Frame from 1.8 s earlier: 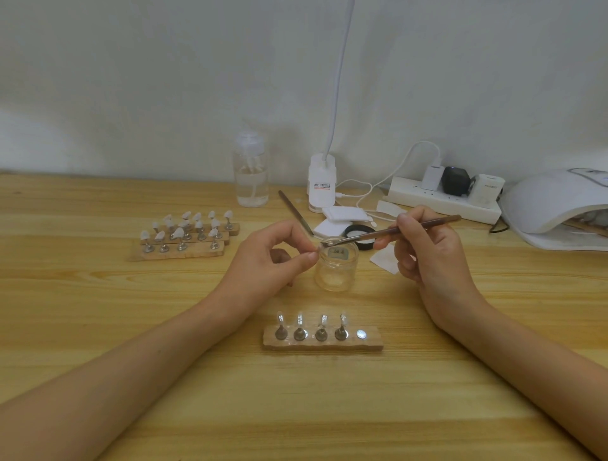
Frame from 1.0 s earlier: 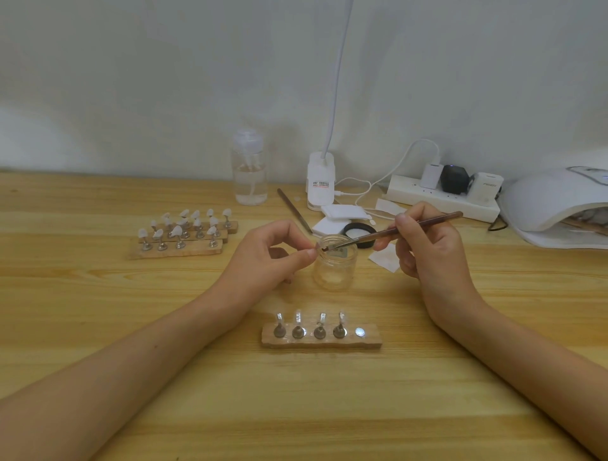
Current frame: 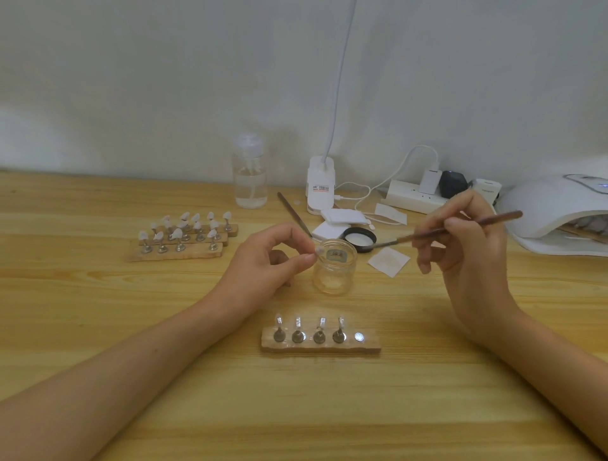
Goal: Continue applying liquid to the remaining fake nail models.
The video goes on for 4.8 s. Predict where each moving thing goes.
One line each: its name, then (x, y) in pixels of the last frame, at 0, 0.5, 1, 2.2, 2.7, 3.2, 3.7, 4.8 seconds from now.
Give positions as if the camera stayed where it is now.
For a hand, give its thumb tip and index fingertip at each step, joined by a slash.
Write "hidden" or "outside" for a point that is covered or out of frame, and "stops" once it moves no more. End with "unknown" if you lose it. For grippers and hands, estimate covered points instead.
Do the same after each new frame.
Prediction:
brown nail brush: (441, 232) (382, 237) (395, 236) (394, 232) (397, 235) (435, 233) (456, 230) (438, 312)
right hand: (438, 218)/(439, 222) (396, 216)/(394, 235) (405, 214)/(408, 234) (405, 207)/(410, 230) (404, 214)/(407, 234) (440, 213)/(445, 231) (450, 219)/(452, 220) (354, 271)/(343, 250)

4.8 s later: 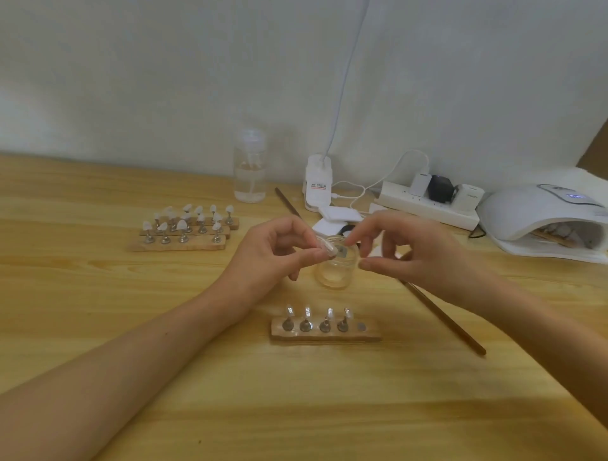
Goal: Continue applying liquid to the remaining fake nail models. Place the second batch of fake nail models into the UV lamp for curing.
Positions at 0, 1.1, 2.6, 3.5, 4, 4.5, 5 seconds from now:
fake nail on metal peg: (326, 247) (364, 320) (548, 262) stops
wooden holder with five fake nails: (326, 330) (326, 330) (326, 330) (326, 330) (326, 330) (326, 330) (545, 253)
wooden holder with fake nails: (557, 238) (557, 238) (557, 238) outside outside outside outside
left hand: (331, 254)/(318, 249) (295, 216)/(311, 248) (488, 269)/(475, 246) (486, 268)/(480, 246) (486, 267)/(481, 246) (485, 267)/(479, 246) (486, 267)/(487, 248)
right hand: (358, 265)/(349, 246) (358, 332)/(365, 320) (587, 254)/(594, 244) outside (606, 258)/outside outside (554, 283)/(553, 268)

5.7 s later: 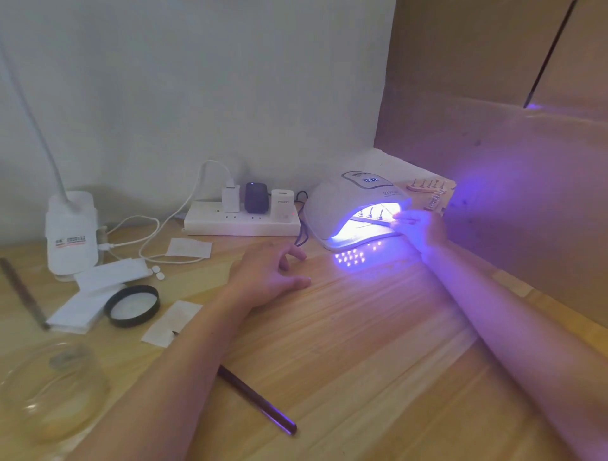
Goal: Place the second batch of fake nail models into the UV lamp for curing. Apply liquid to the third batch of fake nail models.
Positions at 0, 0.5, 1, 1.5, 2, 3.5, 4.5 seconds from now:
brown nail brush: (232, 380) (232, 380) (232, 380) (232, 380) (232, 380) (228, 317) (101, 318)
left hand: (311, 277)/(306, 256) (311, 279)/(306, 256) (312, 276)/(307, 253) (209, 396)/(214, 364) outside outside outside
right hand: (392, 228)/(393, 220) (379, 176)/(359, 171) (366, 205)/(358, 179) (188, 388)/(153, 405) outside (233, 318)/(194, 350) (69, 319)/(87, 326)

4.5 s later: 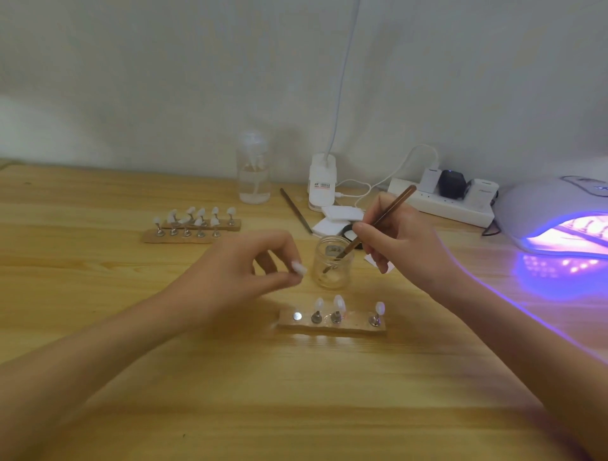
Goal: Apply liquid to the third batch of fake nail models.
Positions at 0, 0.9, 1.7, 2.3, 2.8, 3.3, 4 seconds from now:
brown nail brush: (370, 229) (397, 234) (383, 233) stops
fake nail on metal peg: (297, 272) (315, 244) stops
left hand: (301, 280)/(300, 270) (311, 249)/(308, 245) (312, 250)/(310, 247) (312, 250)/(310, 248) stops
right hand: (353, 224)/(366, 230) (396, 217)/(405, 232) (382, 216)/(388, 231) (386, 216)/(392, 231) (384, 216)/(387, 232) (383, 214)/(387, 231) (386, 213)/(392, 231)

